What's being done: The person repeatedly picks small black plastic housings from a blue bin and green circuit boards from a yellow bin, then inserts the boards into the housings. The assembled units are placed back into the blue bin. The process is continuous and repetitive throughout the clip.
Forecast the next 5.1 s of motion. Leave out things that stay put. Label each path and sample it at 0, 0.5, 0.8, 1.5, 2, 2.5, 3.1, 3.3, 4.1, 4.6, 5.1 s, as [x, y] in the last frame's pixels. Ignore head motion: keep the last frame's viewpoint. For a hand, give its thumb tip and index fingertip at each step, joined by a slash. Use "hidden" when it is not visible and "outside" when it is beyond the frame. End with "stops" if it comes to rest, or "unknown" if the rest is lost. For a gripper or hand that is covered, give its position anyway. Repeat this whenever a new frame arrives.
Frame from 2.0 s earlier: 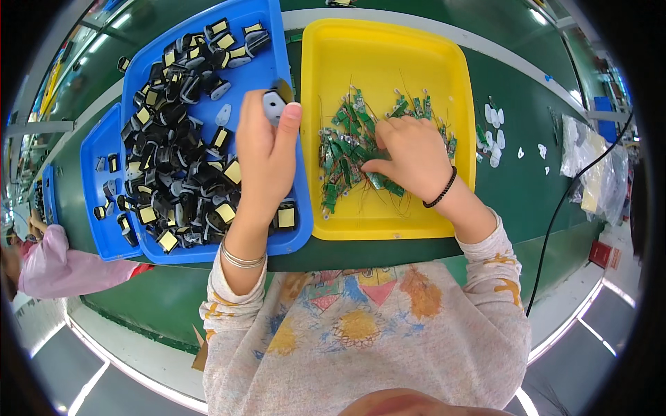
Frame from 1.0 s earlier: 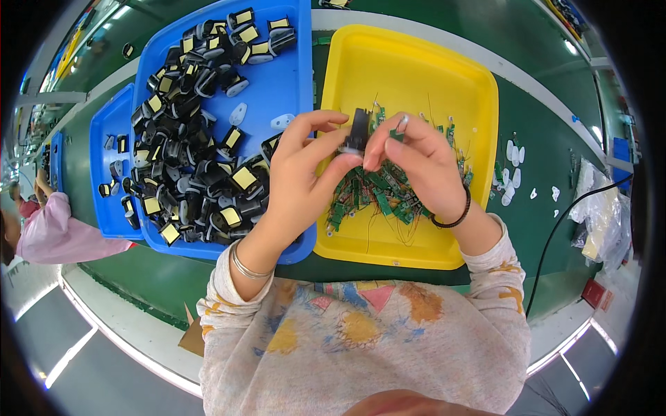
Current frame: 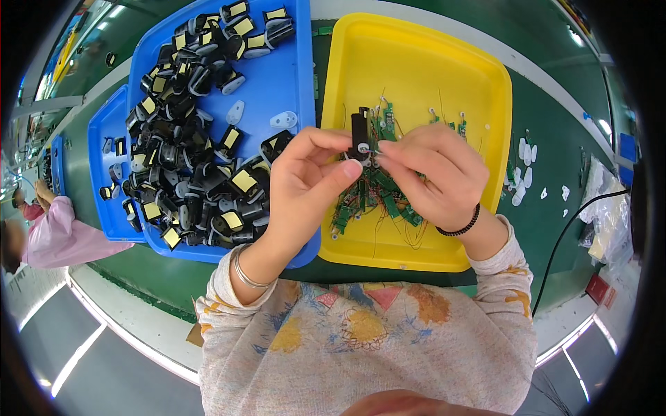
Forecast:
black plastic housing with grey cap: [360, 135] [357, 137] [357, 137] [361, 150] [360, 146] [341, 154] [361, 154] [360, 152] [361, 151] [354, 152] [348, 158]
green circuit board with wires: [379, 153] [375, 161] [378, 165] [369, 175] [387, 167] [375, 164] [380, 163] [378, 163] [378, 159] [369, 169] [367, 172]
left hand: [355, 168]/[349, 146] [358, 167]/[353, 141] [354, 167]/[351, 143] [353, 175]/[353, 152] [356, 175]/[355, 149] [336, 161]/[321, 118] [369, 179]/[349, 127] [369, 177]/[348, 127] [365, 173]/[350, 124] [361, 176]/[355, 131] [354, 176]/[352, 133]
right hand: [388, 160]/[390, 146] [385, 162]/[384, 153] [384, 167]/[385, 158] [376, 179]/[377, 170] [377, 176]/[384, 161] [382, 176]/[380, 161] [390, 166]/[388, 155] [386, 164]/[377, 158] [387, 165]/[382, 151] [376, 179]/[385, 175] [374, 182]/[383, 177]

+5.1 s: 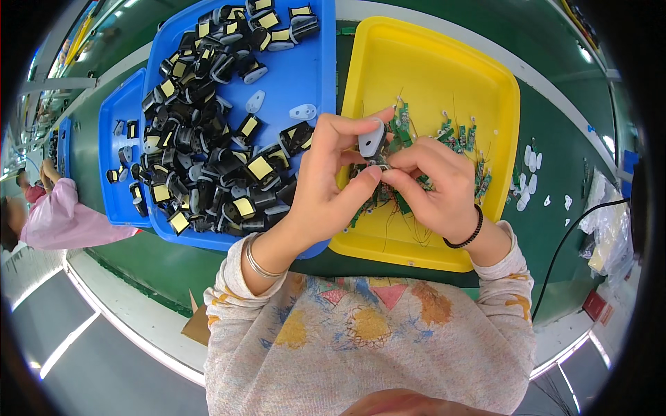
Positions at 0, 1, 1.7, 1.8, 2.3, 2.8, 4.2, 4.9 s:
black plastic housing with grey cap: [371, 144] outside outside outside outside outside hidden hidden
black plastic housing with grey cap: [297, 137] [302, 136] [304, 112] [306, 111] [354, 128] [360, 134] [366, 141] [364, 145]
green circuit board with wires: hidden hidden [440, 140] [440, 139] hidden hidden [396, 156] [395, 158]
left hand: [371, 168]/[372, 125] [311, 155]/[307, 128] [317, 127]/[286, 95] [319, 127]/[286, 93] [337, 141]/[330, 112] [346, 146]/[352, 136] [352, 157]/[354, 145] [358, 161]/[358, 142]
right hand: [389, 174]/[398, 170] [431, 8]/[440, 9] [446, 148]/[449, 136] [444, 144]/[446, 133] [392, 150]/[385, 152] [391, 150]/[388, 156] [380, 171]/[390, 152] [379, 173]/[385, 150]

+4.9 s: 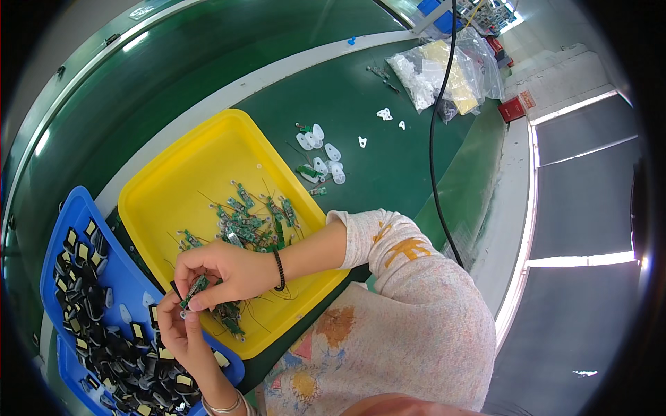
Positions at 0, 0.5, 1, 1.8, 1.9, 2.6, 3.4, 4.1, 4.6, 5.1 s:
black plastic housing with grey cap: [179, 297] [179, 283] [177, 285] [177, 295] [174, 293] [172, 297] [181, 293] [185, 289] [180, 296] [180, 294]
green circuit board with wires: [195, 290] [199, 273] [196, 290] [200, 296] [198, 296] [199, 303] [206, 293] stops
left hand: [188, 308]/[181, 293] [196, 306]/[179, 294] [200, 305]/[179, 296] [187, 310]/[176, 304] [186, 310]/[175, 306] [179, 311]/[170, 305] [206, 309]/[183, 306] [211, 305]/[190, 306] stops
right hand: [196, 310]/[185, 293] [201, 289]/[192, 278] [201, 288]/[199, 285] [200, 309]/[195, 298] [199, 309]/[194, 298] [200, 316]/[194, 304] [205, 304]/[197, 293] [211, 297]/[202, 293] stops

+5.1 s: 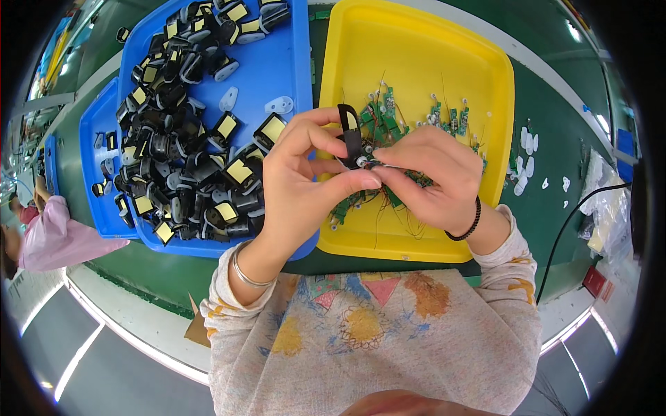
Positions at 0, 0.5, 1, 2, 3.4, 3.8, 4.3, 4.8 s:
black plastic housing with grey cap: [352, 135] [353, 134] [356, 144] [352, 153] [359, 143] stops
green circuit board with wires: [385, 165] [380, 163] [376, 171] [370, 178] [385, 154] [378, 158] [380, 166] [374, 162]
left hand: [373, 178]/[342, 155] [376, 177]/[344, 154] [373, 181]/[348, 165] [375, 193]/[336, 179] [365, 160]/[351, 122] [367, 165]/[352, 122] [369, 169]/[364, 120] [361, 167]/[367, 117]
right hand: [382, 167]/[386, 158] [382, 166]/[386, 156] [380, 172]/[381, 164] [378, 177]/[379, 169] [391, 158]/[396, 146] [387, 165]/[392, 154] [384, 172]/[388, 168] [382, 170]/[391, 164]

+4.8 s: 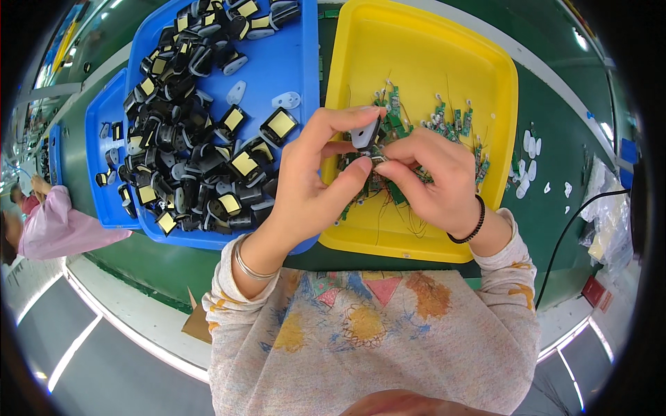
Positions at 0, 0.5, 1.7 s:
black plastic housing with grey cap: [366, 139] [391, 31] hidden
green circuit board with wires: [378, 158] [401, 44] hidden
black plastic housing with grey cap: [280, 125] hidden [336, 101]
left hand: [365, 162]/[372, 113] [315, 129]/[307, 103] [327, 118]/[324, 110]
right hand: [385, 166]/[394, 160] [406, 53]/[411, 52] [407, 119]/[410, 110]

